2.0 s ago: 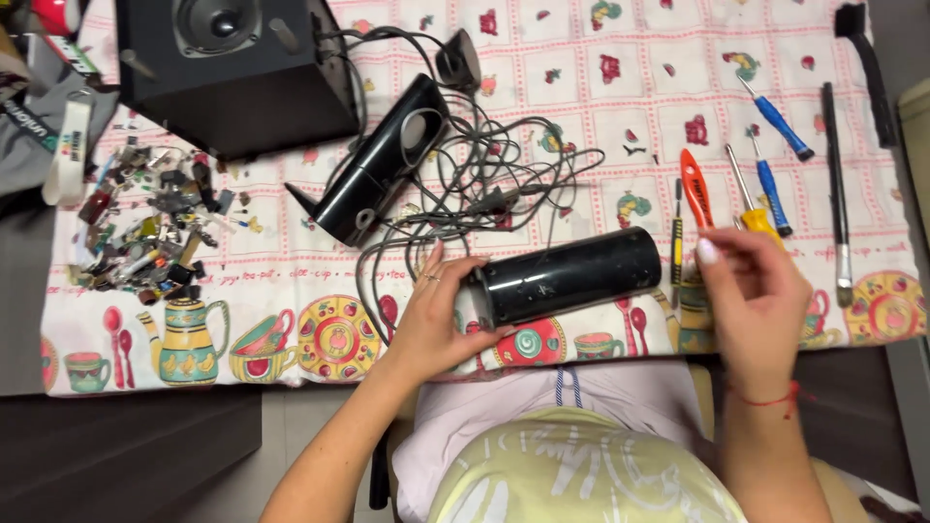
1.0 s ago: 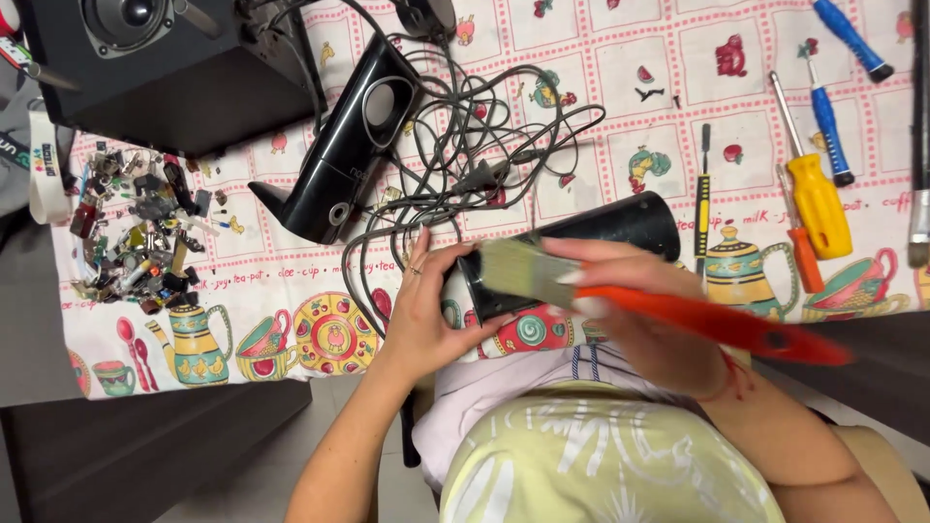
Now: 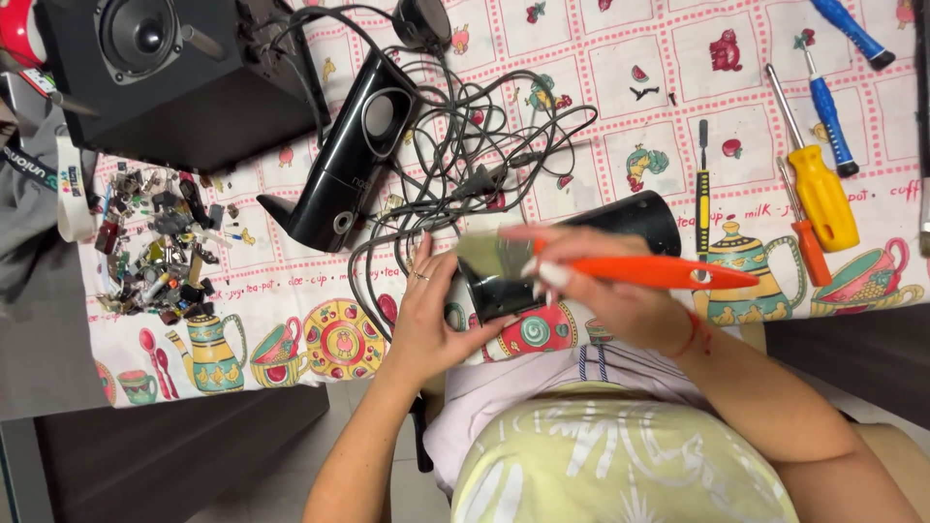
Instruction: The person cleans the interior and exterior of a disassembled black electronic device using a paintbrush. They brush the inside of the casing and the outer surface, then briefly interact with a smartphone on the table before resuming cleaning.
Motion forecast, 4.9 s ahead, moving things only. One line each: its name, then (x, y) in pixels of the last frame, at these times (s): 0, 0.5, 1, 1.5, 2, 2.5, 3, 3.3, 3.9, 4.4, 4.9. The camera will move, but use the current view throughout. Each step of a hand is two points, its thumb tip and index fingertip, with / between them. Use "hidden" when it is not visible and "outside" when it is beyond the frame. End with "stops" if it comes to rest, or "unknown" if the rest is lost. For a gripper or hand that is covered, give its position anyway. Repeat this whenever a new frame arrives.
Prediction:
orange-handled paintbrush: (599, 267) (616, 264) (615, 295) (482, 355) outside (241, 461) outside outside outside (750, 177) (712, 146)
left hand: (508, 320)/(468, 247) (506, 325)/(470, 253) (510, 322)/(474, 251) (509, 317)/(466, 243) (497, 318)/(428, 228) (504, 316)/(422, 224) (506, 323)/(437, 226) (502, 314)/(446, 223) (508, 316)/(473, 229) (512, 311)/(481, 231) (515, 308)/(481, 230)
right hand: (551, 269)/(533, 278) (570, 265)/(555, 274) (576, 285)/(561, 296) (535, 290)/(531, 297) (521, 350)/(524, 346) (424, 338)/(462, 325) (400, 339)/(422, 319) (405, 359)/(434, 340) (448, 411)/(482, 391) (708, 184)/(732, 176) (678, 152)/(726, 147)

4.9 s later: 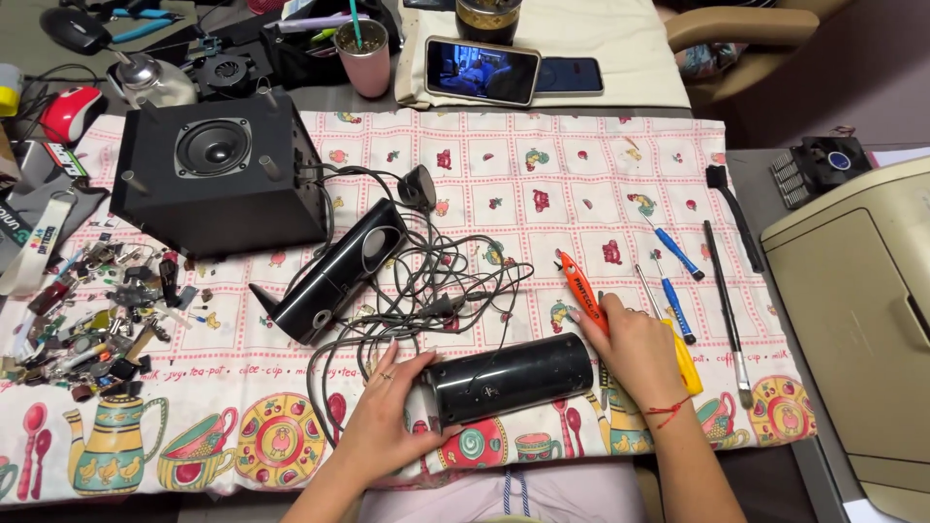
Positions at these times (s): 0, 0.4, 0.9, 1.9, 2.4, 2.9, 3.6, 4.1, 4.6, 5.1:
orange-handled paintbrush: (597, 314) (589, 313) (621, 311) stops
yellow-handled screwdriver: (674, 337) (674, 337) (674, 337) (667, 328) (707, 312) (672, 199) (663, 243) (656, 244) stops
right hand: (579, 321)/(610, 322) (595, 318)/(615, 326) (692, 357)/(680, 328) (634, 349)/(660, 335) (702, 325)/(722, 320) (702, 209)/(711, 207) (705, 209)/(688, 224) (695, 211)/(680, 227) stops

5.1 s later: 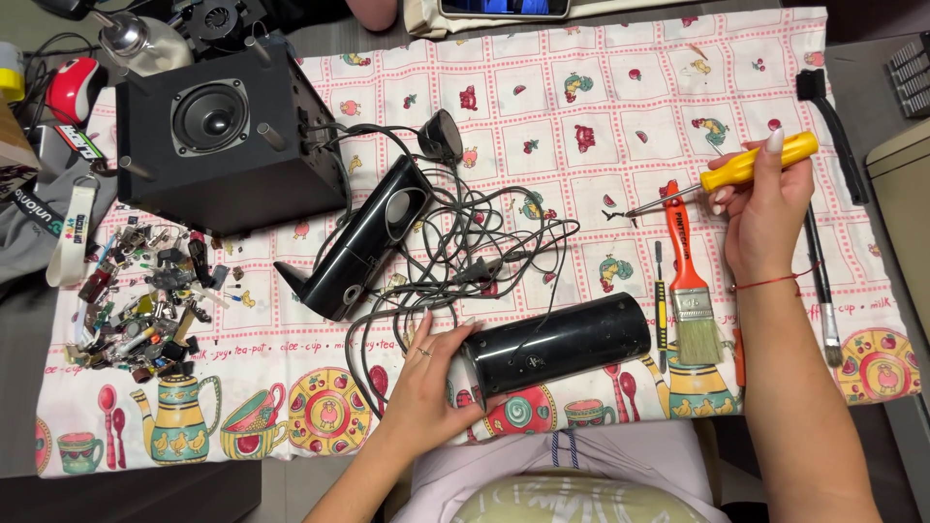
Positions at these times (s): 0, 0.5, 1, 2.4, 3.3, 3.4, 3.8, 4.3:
right hand: (779, 134)/(760, 154) (782, 133)/(761, 153) (787, 133)/(765, 155) (799, 131)/(771, 150) (806, 131)/(774, 149) (810, 131)/(776, 147) (816, 130)/(783, 145) (808, 129)/(777, 146)

